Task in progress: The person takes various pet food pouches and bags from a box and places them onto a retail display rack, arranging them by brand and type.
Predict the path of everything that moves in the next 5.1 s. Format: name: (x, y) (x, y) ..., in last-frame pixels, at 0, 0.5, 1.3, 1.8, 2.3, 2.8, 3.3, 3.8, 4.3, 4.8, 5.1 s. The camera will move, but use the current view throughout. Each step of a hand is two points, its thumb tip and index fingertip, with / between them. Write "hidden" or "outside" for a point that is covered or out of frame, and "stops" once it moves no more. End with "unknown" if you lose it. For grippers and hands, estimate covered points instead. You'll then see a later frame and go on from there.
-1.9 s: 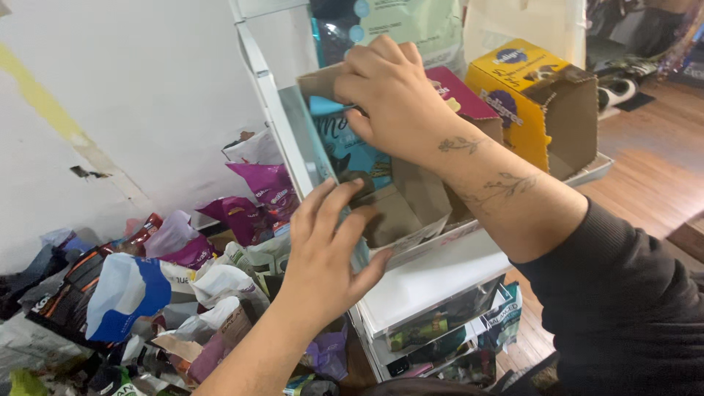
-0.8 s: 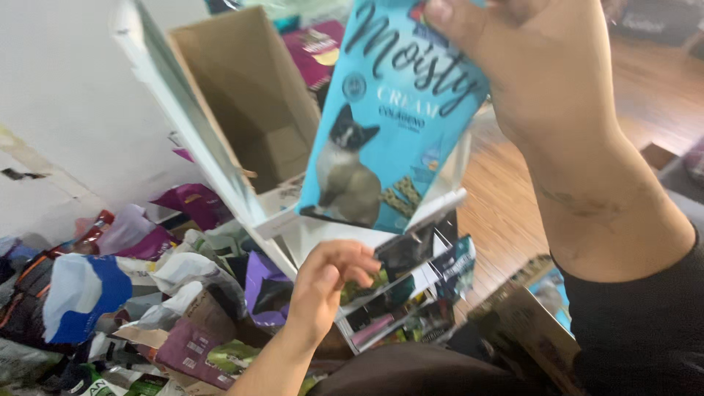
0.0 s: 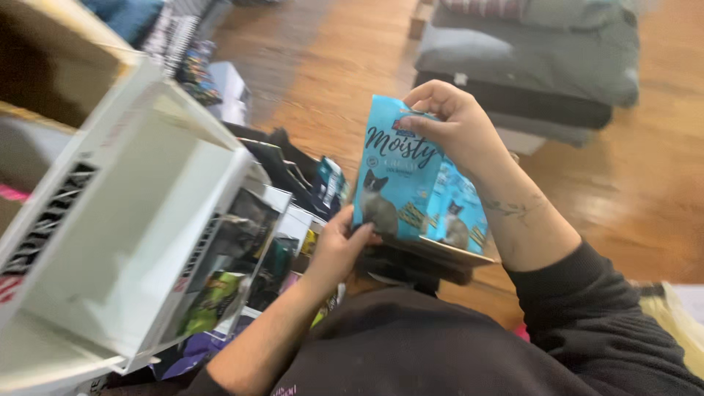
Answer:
blue Moisty cat treat pouch: (398, 171) (440, 183) (433, 185) stops
left hand: (370, 225)/(372, 206) (405, 215)/(402, 191) (414, 250)/(414, 246) (329, 388)/(328, 376) outside (273, 365)/(249, 347) (296, 327)/(258, 311) (263, 378)/(254, 319) outside/(186, 380) outside/(199, 393) (279, 376)/(266, 354)
right hand: (395, 126)/(397, 104) (446, 157)/(448, 144) (411, 260)/(404, 249) (377, 315)/(379, 310) (415, 342)/(420, 344) (323, 290)/(305, 279) (321, 275)/(301, 262) (363, 179)/(296, 212) (364, 177)/(325, 206) (359, 227)/(334, 238) (352, 315)/(320, 290)

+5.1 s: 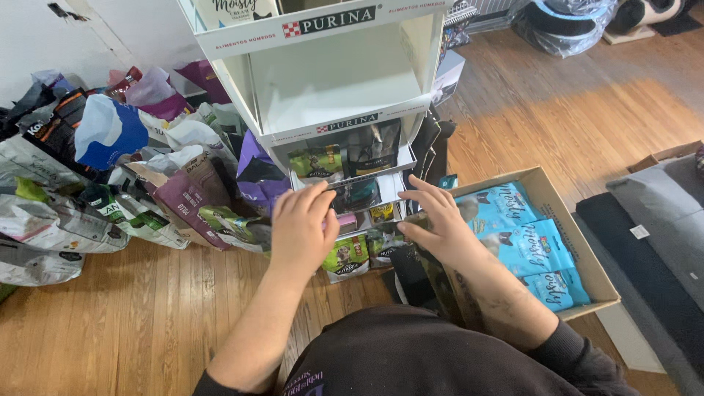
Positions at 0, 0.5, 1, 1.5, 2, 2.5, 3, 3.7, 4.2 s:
blue Moisty cat treat pouch: (528, 247) (528, 247) (528, 247) (528, 247) (518, 239) (523, 215) (437, 152) (252, 49) outside
left hand: (332, 210)/(336, 196) (355, 241)/(357, 234) (396, 223)/(402, 223) (490, 221)/(504, 220) (499, 232)/(501, 223) (504, 208)/(505, 206) (412, 168)/(409, 164) (224, 77)/(213, 85) outside
right hand: (401, 224)/(399, 197) (406, 254)/(401, 241) (490, 277)/(494, 268) (531, 262)/(549, 257) (534, 249)/(555, 248) (530, 232)/(529, 228) (441, 165)/(444, 164) (292, 80)/(295, 78) outside

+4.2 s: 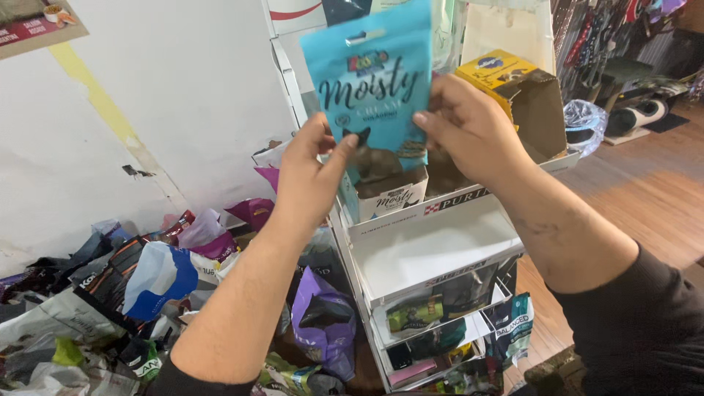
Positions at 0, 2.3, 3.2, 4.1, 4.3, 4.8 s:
blue Moisty cat treat pouch: (372, 99) (361, 108) (359, 114) (383, 134) stops
right hand: (421, 117)/(421, 112) (386, 108)/(380, 104) (396, 126)/(394, 121) (480, 236)/(477, 224) (534, 288)/(532, 274) outside

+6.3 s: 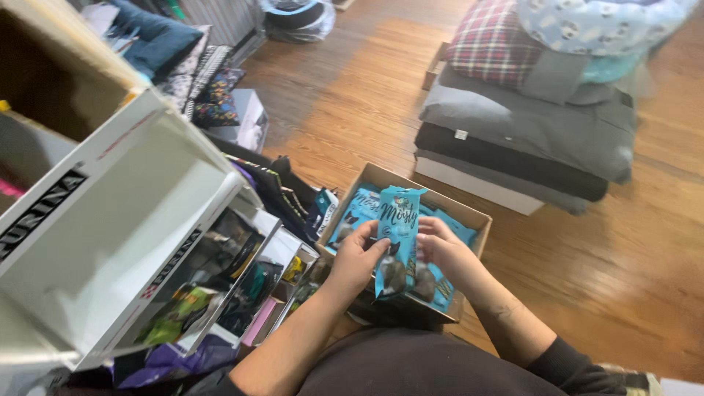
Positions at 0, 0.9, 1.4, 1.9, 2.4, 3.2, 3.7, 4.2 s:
blue Moisty cat treat pouch: (398, 240) (64, 313) outside outside outside outside outside outside
left hand: (389, 240)/(391, 225) (68, 328)/(48, 305) outside outside outside outside outside outside
right hand: (413, 237)/(416, 221) (117, 302)/(121, 281) outside outside outside outside outside outside

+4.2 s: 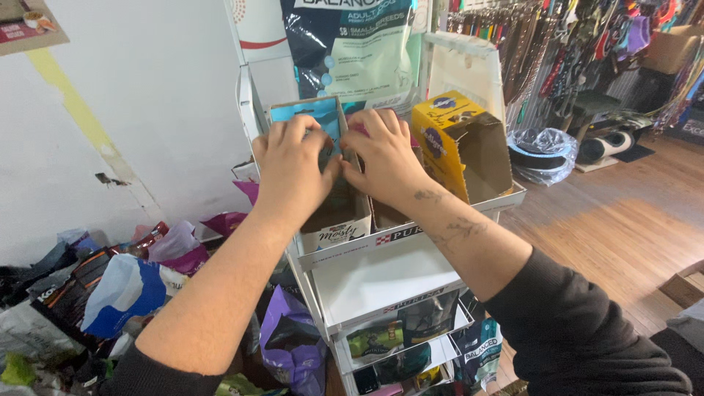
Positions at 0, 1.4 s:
left hand: (334, 161)/(325, 148) outside
right hand: (345, 169)/(346, 148) outside

